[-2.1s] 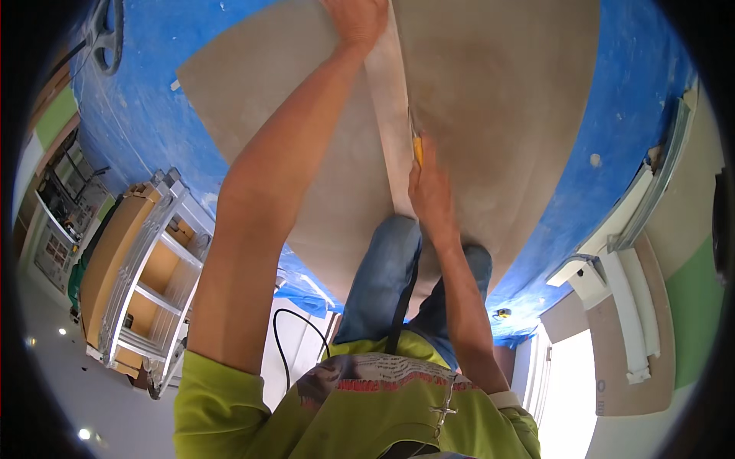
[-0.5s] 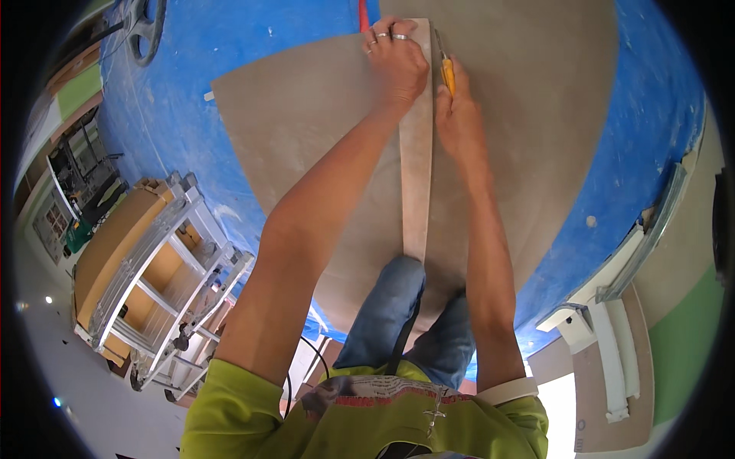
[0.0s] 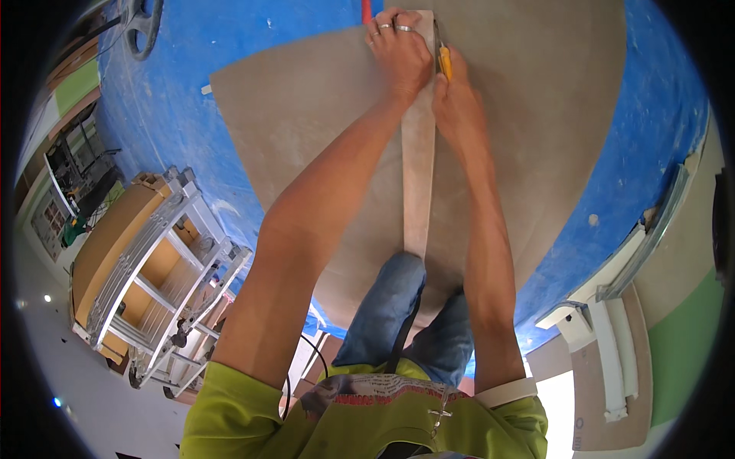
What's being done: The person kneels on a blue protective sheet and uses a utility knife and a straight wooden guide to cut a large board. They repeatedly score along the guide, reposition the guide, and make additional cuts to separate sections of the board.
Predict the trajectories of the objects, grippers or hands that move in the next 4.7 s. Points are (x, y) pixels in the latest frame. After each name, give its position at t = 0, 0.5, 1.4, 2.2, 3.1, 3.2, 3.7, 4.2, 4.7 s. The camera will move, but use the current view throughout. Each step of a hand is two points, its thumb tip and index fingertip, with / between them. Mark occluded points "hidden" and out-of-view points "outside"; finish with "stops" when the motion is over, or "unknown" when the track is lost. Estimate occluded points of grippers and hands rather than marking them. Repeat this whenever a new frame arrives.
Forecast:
yellow utility knife: (444, 55) (439, 90) (430, 223) (448, 216) (449, 59) (440, 58) (455, 88) (517, 152) (571, 157)
straight wooden guide strip: (418, 138) (419, 144) (418, 156) (418, 141) (422, 139) (417, 143) (433, 125) (433, 120) (434, 117)
left hand: (414, 33)/(417, 17) (412, 33)/(413, 15) (408, 29)/(412, 14) (411, 32)/(409, 15) (417, 34)/(421, 19) (413, 39)/(412, 24) (432, 40)/(420, 21) stops
right hand: (441, 79)/(450, 52) (435, 114)/(447, 85) (426, 242)/(439, 213) (442, 230)/(456, 201) (445, 80)/(455, 56) (436, 76)/(444, 52) (449, 101)/(454, 76) (503, 158)/(520, 143) (571, 164)/(581, 151)

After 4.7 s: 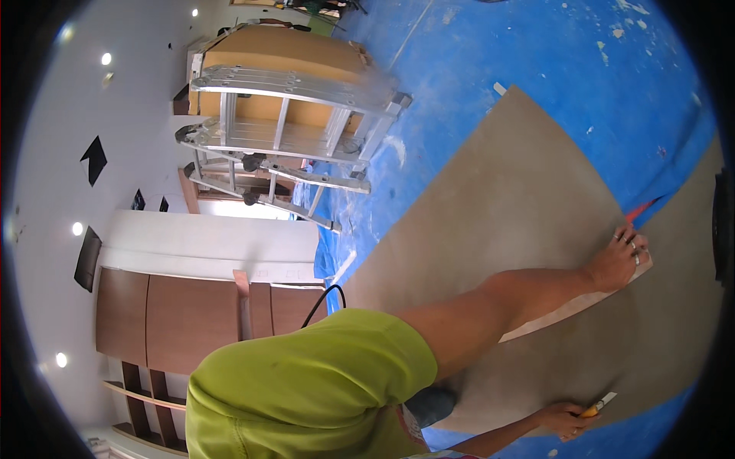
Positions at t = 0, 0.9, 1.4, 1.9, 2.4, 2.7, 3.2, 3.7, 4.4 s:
yellow utility knife: (593, 410) (600, 401) (567, 393) (573, 391) (580, 388) (579, 384) (581, 381) (582, 377) (577, 388)
straight wooden guide strip: (580, 303) (580, 302) (580, 301) (565, 305) (530, 316) (511, 302) (483, 313) (490, 301) (478, 328)
left hand: (631, 265)/(640, 254) (631, 260)/(641, 255) (634, 257)/(645, 250) (626, 257)/(637, 243) (526, 334)/(535, 296) (512, 314)/(518, 280) (492, 322)/(498, 292) (487, 316)/(486, 284) (475, 341)/(479, 314)
right hand: (588, 413)/(600, 414) (590, 410)/(600, 411) (561, 396)/(573, 400) (567, 396)/(576, 399) (569, 394)/(580, 398) (568, 389)/(579, 395) (573, 391)/(581, 396) (571, 383)/(581, 387) (571, 392)/(579, 397)

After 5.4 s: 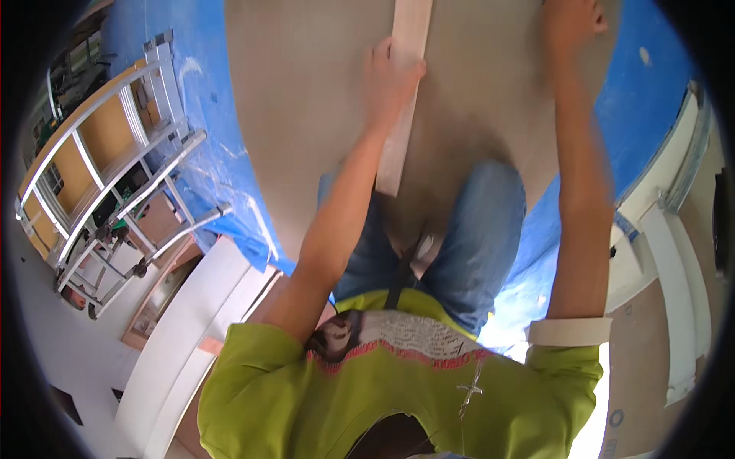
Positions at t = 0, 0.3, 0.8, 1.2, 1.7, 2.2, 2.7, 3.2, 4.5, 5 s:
yellow utility knife: hidden hidden hidden outside outside outside hidden hidden outside (546, 59)
straight wooden guide strip: (408, 55) (397, 58) (394, 61) (409, 47) (406, 40) (405, 40) (403, 43) (407, 43) (419, 32) (414, 34)
left hand: (408, 71)/(376, 51) (414, 66)/(381, 46) (412, 67)/(377, 47) (423, 65)/(396, 44) (425, 52)/(388, 33) (424, 52)/(388, 33) (424, 55)/(386, 34) (425, 54)/(386, 29) (421, 79)/(424, 49) (403, 81)/(415, 52)
right hand: outside outside outside outside outside outside outside outside outside (547, 78)/(565, 64)

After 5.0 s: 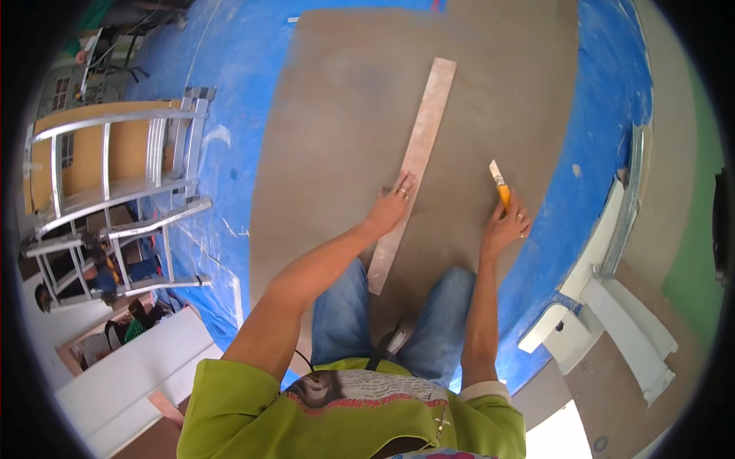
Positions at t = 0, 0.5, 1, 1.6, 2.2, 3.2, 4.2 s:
yellow utility knife: (503, 190) (500, 203) (503, 201) (462, 184) (432, 168) (437, 167) (443, 250)
straight wooden guide strip: (413, 169) (413, 172) (407, 191) (409, 170) (413, 172) (423, 169) (408, 193)
left hand: (398, 205)/(411, 183) (390, 216)/(409, 189) (391, 222)/(410, 189) (391, 221)/(409, 177) (394, 223)/(416, 180) (401, 225)/(423, 183) (394, 219)/(414, 174)
right hand: (502, 205)/(516, 192) (499, 215)/(512, 203) (501, 213)/(513, 202) (451, 194)/(464, 188) (424, 182)/(439, 167) (428, 185)/(440, 170) (433, 255)/(440, 252)

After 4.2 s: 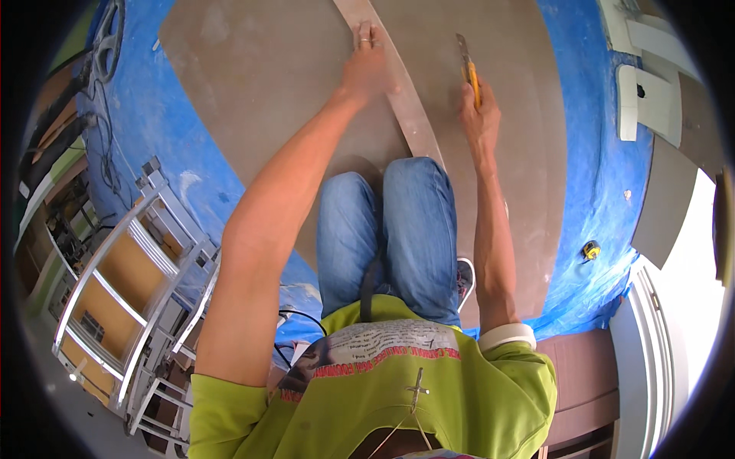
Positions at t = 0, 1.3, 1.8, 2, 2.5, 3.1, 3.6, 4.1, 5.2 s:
yellow utility knife: (471, 72) (382, 0) (376, 6) (376, 6) (378, 8) (404, 59) (437, 132) (450, 175) outside
straight wooden guide strip: (382, 48) (369, 24) (367, 22) (367, 22) (371, 24) (379, 36) (384, 46) (385, 52) (369, 28)
right hand: (466, 83)/(470, 80) (388, 18)/outside (379, 24)/outside (380, 24)/outside (381, 26)/(384, 2) (415, 82)/(413, 52) (445, 156)/(445, 125) (461, 198)/(459, 168) (385, 16)/outside

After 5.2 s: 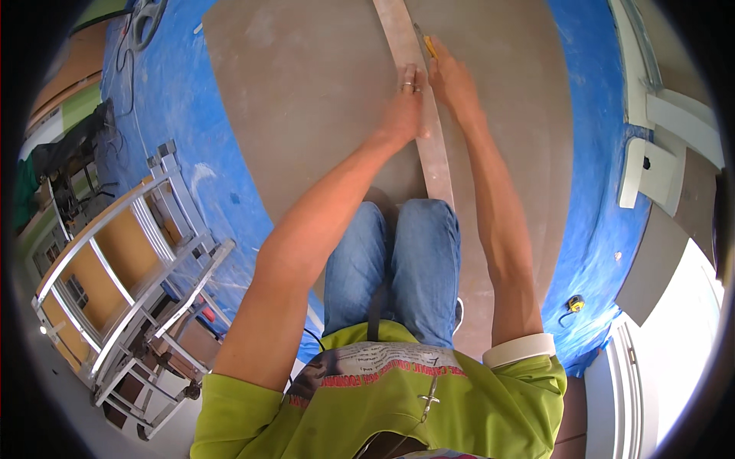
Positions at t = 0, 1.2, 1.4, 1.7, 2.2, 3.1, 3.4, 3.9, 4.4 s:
yellow utility knife: (428, 45) (417, 45) (425, 50) (437, 74) (447, 137) (459, 219) (459, 222) (445, 68) (428, 47)
straight wooden guide strip: (412, 69) (409, 65) (414, 64) (419, 73) (421, 82) (423, 97) (423, 96) (413, 69) (412, 66)
right hand: (431, 63)/(435, 39) (419, 62)/(423, 38) (425, 67)/(432, 44) (440, 89)/(443, 65) (453, 160)/(455, 131) (465, 241)/(467, 213) (466, 246)/(468, 219) (451, 89)/(451, 66) (434, 61)/(435, 40)

